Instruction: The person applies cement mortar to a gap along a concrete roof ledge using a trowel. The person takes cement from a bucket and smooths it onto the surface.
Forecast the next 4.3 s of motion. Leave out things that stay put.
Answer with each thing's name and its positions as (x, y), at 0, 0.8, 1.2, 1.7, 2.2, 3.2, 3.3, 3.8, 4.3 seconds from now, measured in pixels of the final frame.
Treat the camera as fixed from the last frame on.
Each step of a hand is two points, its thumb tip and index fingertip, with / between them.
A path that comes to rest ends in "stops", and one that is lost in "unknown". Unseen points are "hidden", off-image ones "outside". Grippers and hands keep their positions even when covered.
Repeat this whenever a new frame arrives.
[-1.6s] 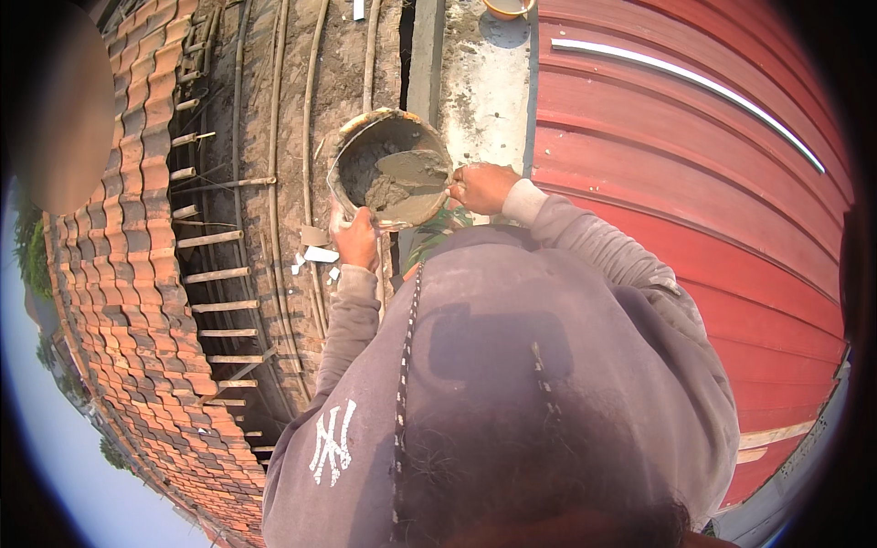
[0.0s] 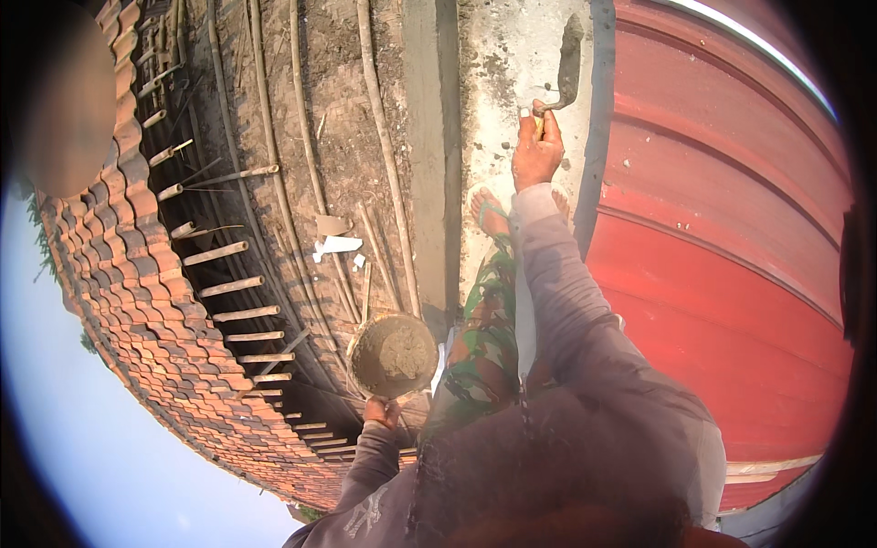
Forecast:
mortar-stained cement bucket: (393, 356) (396, 347) (397, 348) (406, 349) (409, 346) (397, 305) (395, 294) (390, 357) (452, 372)
wooden-handled trowel: (565, 88) (471, 101) (472, 167) (463, 146) (473, 72) (458, 226) (466, 241) (493, 253) (542, 306)
left hand: (385, 394)/(387, 393) (393, 392)/(398, 383) (390, 396)/(396, 388) (402, 388)/(410, 382) (409, 387)/(413, 383) (388, 351)/(389, 349) (381, 338)/(376, 338) (341, 389)/(317, 384) (367, 401)/(338, 393)
right hand: (525, 116)/(532, 105) (471, 88)/(470, 106) (473, 152)/(469, 170) (466, 138)/(465, 156) (486, 86)/(502, 87) (480, 252)/(488, 235) (491, 278)/(500, 257) (550, 301)/(581, 268) (603, 351)/(612, 353)

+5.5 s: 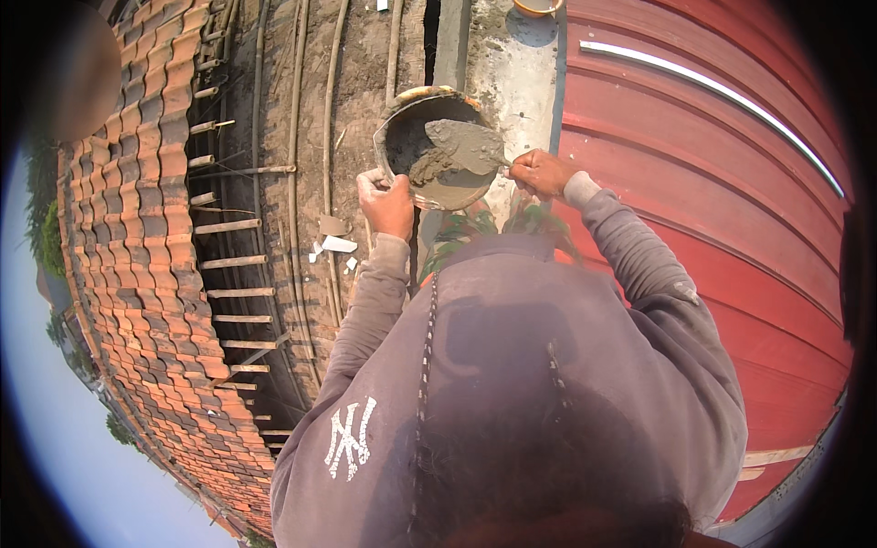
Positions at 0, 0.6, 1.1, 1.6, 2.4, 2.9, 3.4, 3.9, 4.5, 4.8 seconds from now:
mortar-stained cement bucket: (437, 148) (376, 276) (399, 335) (399, 299) (407, 317) (424, 314) (429, 325) (415, 318) (411, 302) (424, 307)
wooden-handled trowel: (478, 151) (521, 92) (476, 114) (463, 106) (470, 114) (482, 43) (475, 87) (463, 170) (533, 89) (599, 123)
left hand: (399, 178)/(386, 176) (360, 309)/(359, 310) (382, 355)/(389, 352) (394, 327)/(401, 323) (406, 347)/(412, 344) (423, 343)/(426, 340) (427, 356)/(431, 350) (427, 345)/(428, 344) (431, 315)/(432, 320) (451, 312)/(452, 318)
right hand: (509, 173)/(523, 188) (497, 110)/(499, 110) (478, 107)/(473, 115) (467, 103)/(465, 115) (478, 125)/(486, 133) (486, 49)/(493, 50) (480, 87)/(474, 97) (462, 159)/(459, 165) (546, 109)/(551, 109) (603, 140)/(602, 139)

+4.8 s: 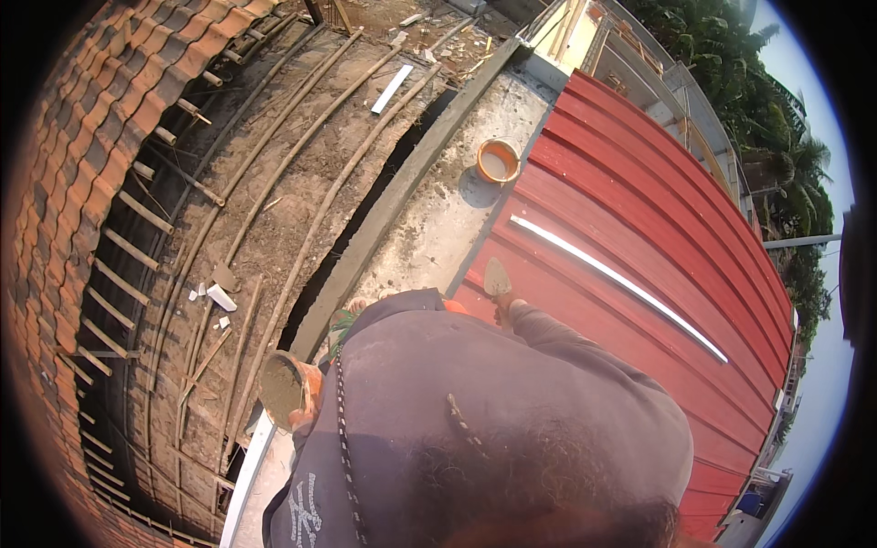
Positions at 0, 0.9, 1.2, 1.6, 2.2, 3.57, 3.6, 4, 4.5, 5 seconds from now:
mortar-stained cement bucket: (284, 389) (370, 468) (380, 483) (370, 502) outside outside outside outside (293, 547) (324, 463)
wooden-handled trowel: (497, 284) (432, 239) (405, 253) (325, 288) (230, 445) (297, 519) (298, 520) (313, 531) (300, 511) (331, 462)
left hand: (307, 403)/(306, 410) (399, 457)/(404, 463) (407, 467)/(415, 475) (400, 487)/(404, 493) (295, 547)/outside (257, 521)/(250, 517) (259, 522)/(253, 517) (274, 539)/(273, 536) (269, 501)/(267, 494) (311, 433)/(310, 429)
right hand: (495, 298)/(494, 298) (437, 249)/(441, 251) (411, 264)/(416, 264) (342, 304)/(347, 299) (242, 438)/(236, 428) (309, 532)/(315, 527) (310, 534)/(317, 528) (318, 538)/(322, 539) (298, 527)/(301, 526) (330, 475)/(327, 476)

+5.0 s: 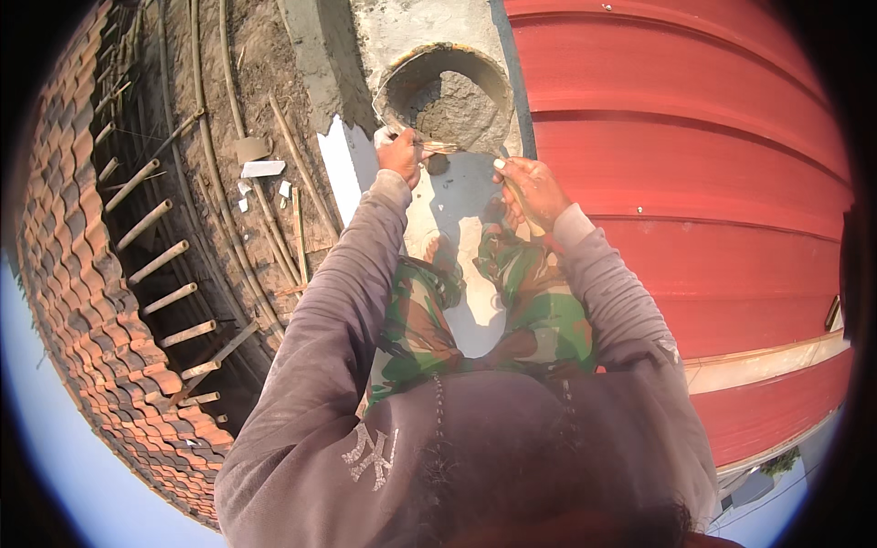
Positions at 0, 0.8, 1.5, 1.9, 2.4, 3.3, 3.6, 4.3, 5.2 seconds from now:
mortar-stained cement bucket: (445, 100) (454, 50) stops
wooden-handled trowel: (480, 133) (434, 62) (333, 65) (484, 46) (490, 35) (470, 70) (425, 59) (389, 74) (374, 73)
left hand: (413, 133)/(408, 129) (350, 143)/(327, 132) (360, 206)/(332, 169) (360, 203)/(335, 166) unknown
right hand: (499, 164)/(499, 183) (443, 67)/(425, 74) (329, 76)/(330, 78) (503, 52)/(509, 49) (480, 61)/(491, 63) (476, 83)/(476, 89) (428, 69)/(420, 73) (391, 78)/(390, 82) (375, 71)/(375, 81)

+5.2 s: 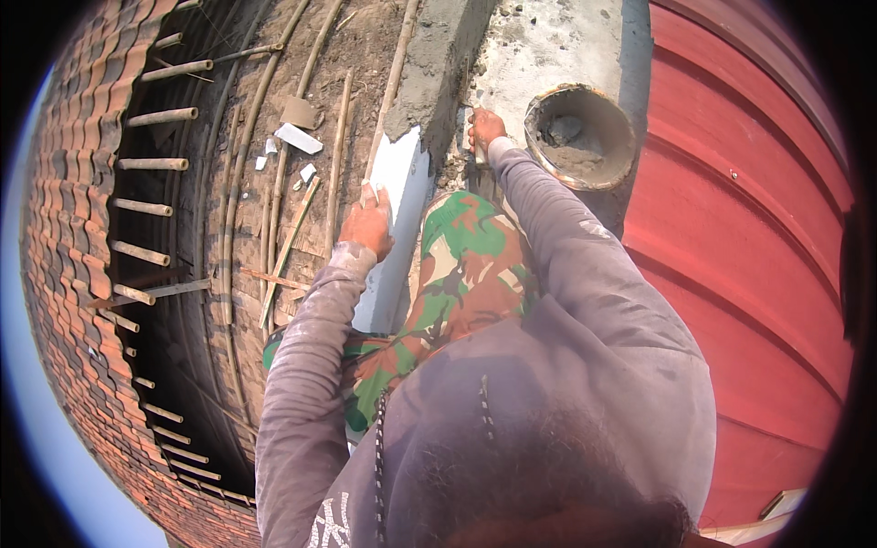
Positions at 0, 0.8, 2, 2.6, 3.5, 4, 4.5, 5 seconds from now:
wooden-handled trowel: (471, 110) (468, 129) (451, 95) (456, 108) (463, 116) (478, 94) (463, 145) (562, 134)
right hand: (475, 109)/(467, 119) (465, 128)/(463, 140) (455, 100)/(455, 110) (459, 108)/(458, 115) (462, 119)/(461, 126) (487, 97)/(482, 107) (470, 139)/(468, 148) (572, 154)/(577, 164)

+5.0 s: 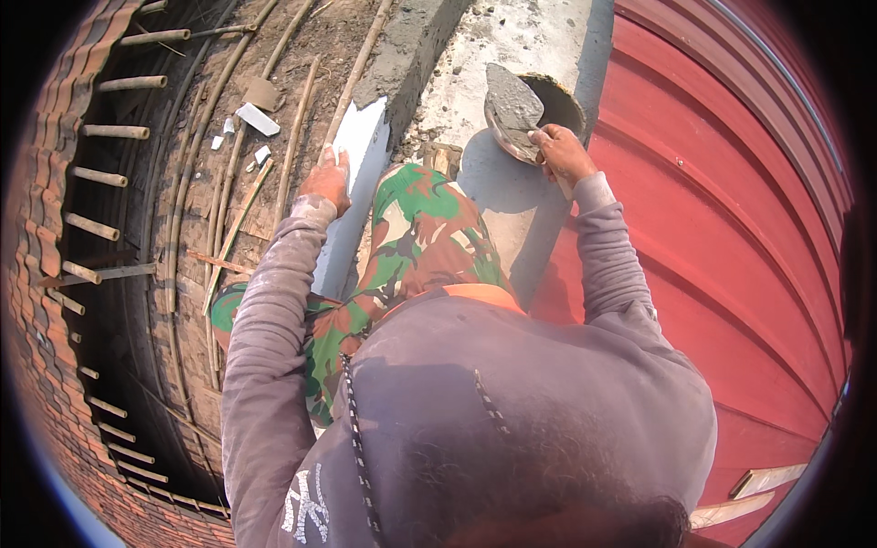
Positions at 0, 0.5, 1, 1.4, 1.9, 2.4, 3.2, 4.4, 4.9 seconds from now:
wooden-handled trowel: (523, 116) (523, 123) (538, 135) (525, 109) (440, 87) (434, 76) (442, 41) (536, 126) (536, 132)
left hand: (343, 203)/(341, 150) (341, 199)/(341, 150) (343, 200)/(342, 153) (342, 199)/(341, 154) (340, 194)/(344, 152) (337, 185)/(345, 151) (339, 189)/(343, 150) (354, 193)/(350, 148) (341, 193)/(341, 153)
right hand: (531, 135)/(535, 145) (531, 142)/(534, 143) (545, 150)/(541, 162) (529, 130)/(514, 131) (435, 101)/(431, 110) (451, 86)/(459, 95) (454, 44)/(476, 56) (550, 149)/(552, 145) (541, 140)/(535, 149)

